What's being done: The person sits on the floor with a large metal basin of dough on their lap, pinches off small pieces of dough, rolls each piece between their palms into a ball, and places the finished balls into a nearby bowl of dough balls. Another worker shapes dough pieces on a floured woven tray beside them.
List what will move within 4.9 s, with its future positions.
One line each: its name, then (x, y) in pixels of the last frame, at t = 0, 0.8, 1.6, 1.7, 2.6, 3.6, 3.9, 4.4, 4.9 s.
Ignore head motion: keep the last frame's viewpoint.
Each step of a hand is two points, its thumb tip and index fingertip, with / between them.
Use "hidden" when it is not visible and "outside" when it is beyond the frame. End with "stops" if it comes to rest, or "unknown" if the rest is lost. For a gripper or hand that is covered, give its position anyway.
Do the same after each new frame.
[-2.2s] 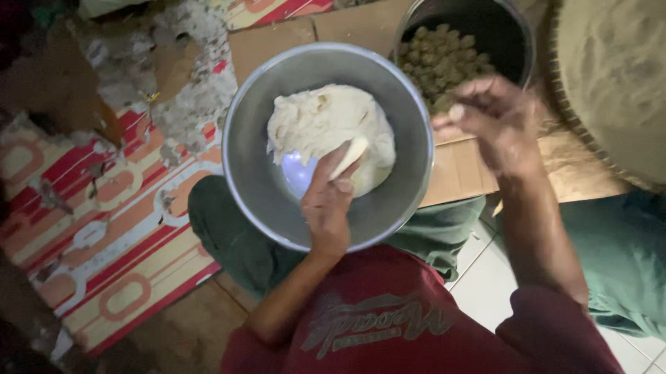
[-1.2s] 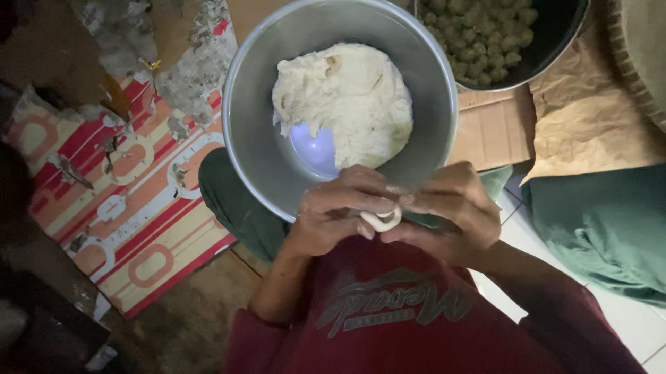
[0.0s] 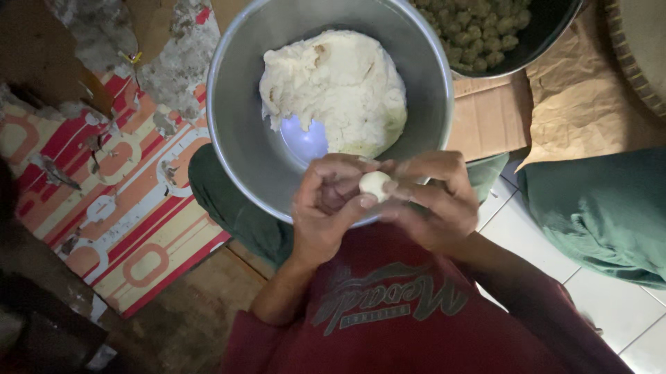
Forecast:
small white dough piece: hidden hidden (347, 184) (320, 203) (349, 153) (323, 190) (365, 164) (370, 173) (367, 159)
left hand: (370, 197)/(360, 171) (297, 145)/(296, 122) (318, 171)/(312, 120) (295, 168)/(289, 117) (350, 160)/(353, 144) (276, 151)/(251, 106) (351, 173)/(353, 150) (357, 179)/(367, 154) (353, 169)/(357, 135)
right hand: (381, 211)/(392, 185) (409, 124)/(382, 101) (326, 171)/(334, 106) (304, 178)/(321, 115) (360, 161)/(366, 143) (339, 204)/(326, 157) (367, 180)/(369, 153) (366, 165)/(363, 123) (370, 162)/(377, 135)

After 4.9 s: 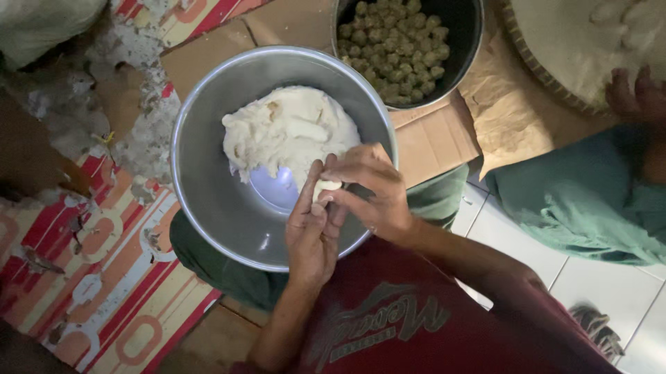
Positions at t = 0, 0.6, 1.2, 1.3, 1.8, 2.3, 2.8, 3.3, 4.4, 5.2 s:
small white dough piece: (327, 190) (300, 195) (304, 196) (310, 202) (338, 151) (353, 198) (351, 234) (352, 228) hidden hidden
small white dough piece: (306, 129) (306, 129) (306, 129) (306, 129) (306, 129) (306, 129) (306, 129) (306, 129) (306, 129) (338, 174)
brown filling ball: hidden hidden hidden hidden (365, 148) (356, 192) (355, 210) (354, 232) hidden hidden
left hand: (316, 201)/(317, 170) (301, 195)/(302, 179) (309, 199)/(307, 187) (315, 199)/(313, 189) (338, 181)/(330, 152) (365, 225)/(337, 182) (344, 242)/(347, 231) (335, 249)/(333, 206) (249, 200)/(232, 171) (317, 184)/(317, 168)
right hand: (329, 192)/(330, 168) (391, 76)/(376, 53) (392, 68)/(372, 45) (387, 65)/(374, 43) (377, 145)/(375, 119) (356, 216)/(358, 192) (356, 259)/(357, 228) (366, 257)/(367, 208) (364, 136)/(366, 103) (331, 177)/(323, 159)

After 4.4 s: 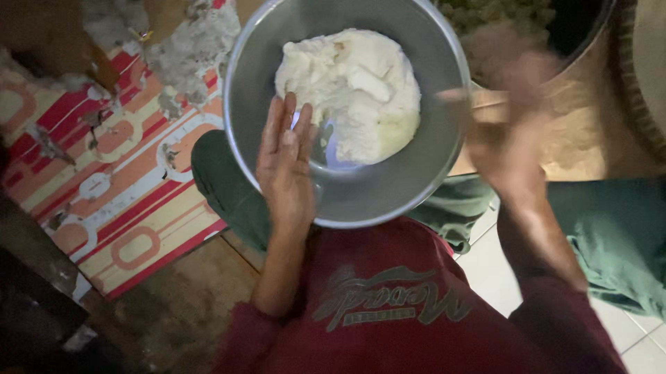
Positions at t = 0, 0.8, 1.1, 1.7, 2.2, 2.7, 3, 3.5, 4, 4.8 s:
small white dough piece: (369, 84) (385, 138) (370, 155) (359, 144) (362, 130) (362, 139) (360, 135) (356, 125) (368, 109) (388, 195)
brown filling ball: hidden hidden hidden hidden hidden hidden hidden hidden (450, 51) (389, 195)
left hand: (292, 137)/(279, 102) (365, 141)/(369, 125) (346, 144)/(361, 130) (333, 131)/(338, 96) (358, 138)/(365, 118) (369, 140)/(371, 130) (366, 135)/(368, 125) (359, 132)/(360, 118) (355, 136)/(360, 101) (389, 215)/(390, 162)
right hand: (433, 104)/(453, 66) (380, 138)/(380, 117) (372, 152)/(375, 109) (357, 156)/(357, 123) (464, 9)/outside outside (457, 8)/outside outside (466, 54)/(463, 32) (379, 217)/(403, 196)

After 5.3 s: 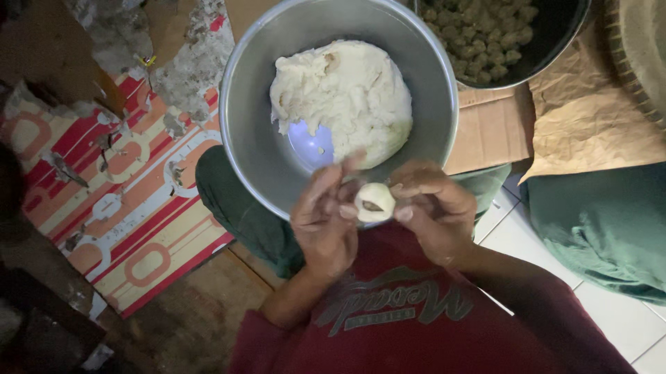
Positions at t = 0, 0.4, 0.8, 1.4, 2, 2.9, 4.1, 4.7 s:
small white dough piece: (375, 203) (386, 192) (442, 145) hidden hidden hidden hidden hidden
small white dough piece: hidden hidden hidden hidden (367, 146) (335, 174) (350, 139) (401, 130)
brown filling ball: hidden hidden hidden hidden hidden hidden outside (430, 63)
left hand: (351, 212)/(349, 176) (381, 204)/(383, 173) (357, 188)/(356, 139) (305, 146)/(308, 127) (368, 152)/(369, 136) (260, 127)/(275, 83) (355, 136)/(356, 126) (403, 148)/(388, 125)
right hand: (403, 209)/(412, 182) (391, 220)/(404, 203) (449, 156)/(471, 138) (386, 102)/(358, 91) (376, 149)/(377, 135) (344, 182)/(332, 155) (453, 4)/outside (429, 136)/(421, 121)

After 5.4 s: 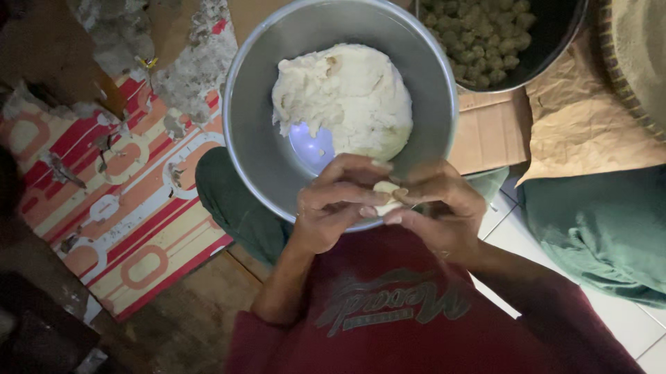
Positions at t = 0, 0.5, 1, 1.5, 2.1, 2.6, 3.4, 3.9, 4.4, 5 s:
small white dough piece: (388, 197) (385, 192) (400, 182) hidden hidden hidden hidden hidden hidden hidden
small white dough piece: hidden hidden hidden hidden hidden (297, 153) (355, 146) (321, 174) (323, 180) (355, 160)
left hand: (373, 213)/(379, 197) (368, 210)/(374, 180) (368, 193)/(354, 139) (271, 182)/(260, 162) (261, 173)/(253, 153) (261, 162)/(248, 140) (333, 140)/(331, 126) (311, 148)/(308, 114) (285, 171)/(273, 124) (332, 163)/(334, 136)
right hand: (386, 218)/(395, 194) (406, 216)/(417, 186) (420, 188)/(442, 159) (397, 182)/(388, 148) (362, 175)/(360, 160) (311, 176)/(307, 150) (369, 149)/(366, 121) (337, 165)/(327, 115) (314, 211)/(312, 135) (348, 173)/(348, 138)

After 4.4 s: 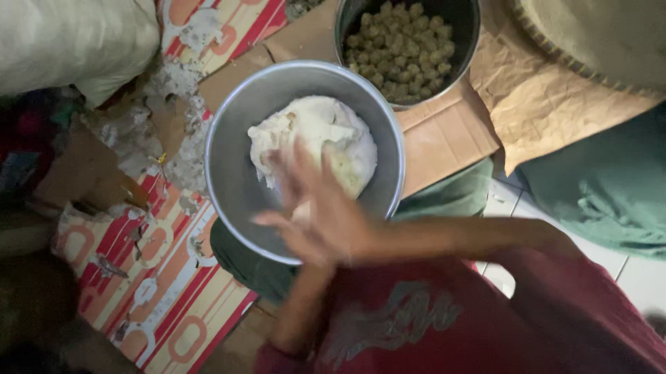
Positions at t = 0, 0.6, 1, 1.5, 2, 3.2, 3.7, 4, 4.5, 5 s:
small white dough piece: (303, 213) (327, 188) (298, 190) (317, 187) (338, 182) (326, 194) (340, 155) (350, 172) (350, 244) (349, 231)
left hand: (267, 213)/(253, 177) (307, 196)/(304, 172) (285, 185)/(304, 179) (284, 212)/(302, 172) (288, 173)/(305, 142) (329, 193)/(328, 182) (343, 178)/(329, 154) (359, 204)/(321, 175) (353, 262)/(349, 228) (338, 246)/(326, 204)
right hand: (295, 241)/(281, 177) (324, 200)/(314, 171) (330, 186)/(321, 162) (309, 216)/(306, 151) (340, 196)/(336, 177) (375, 18)/outside (373, 148)/(365, 137) (365, 187)/(367, 166) (362, 264)/(359, 224) (369, 248)/(359, 205)

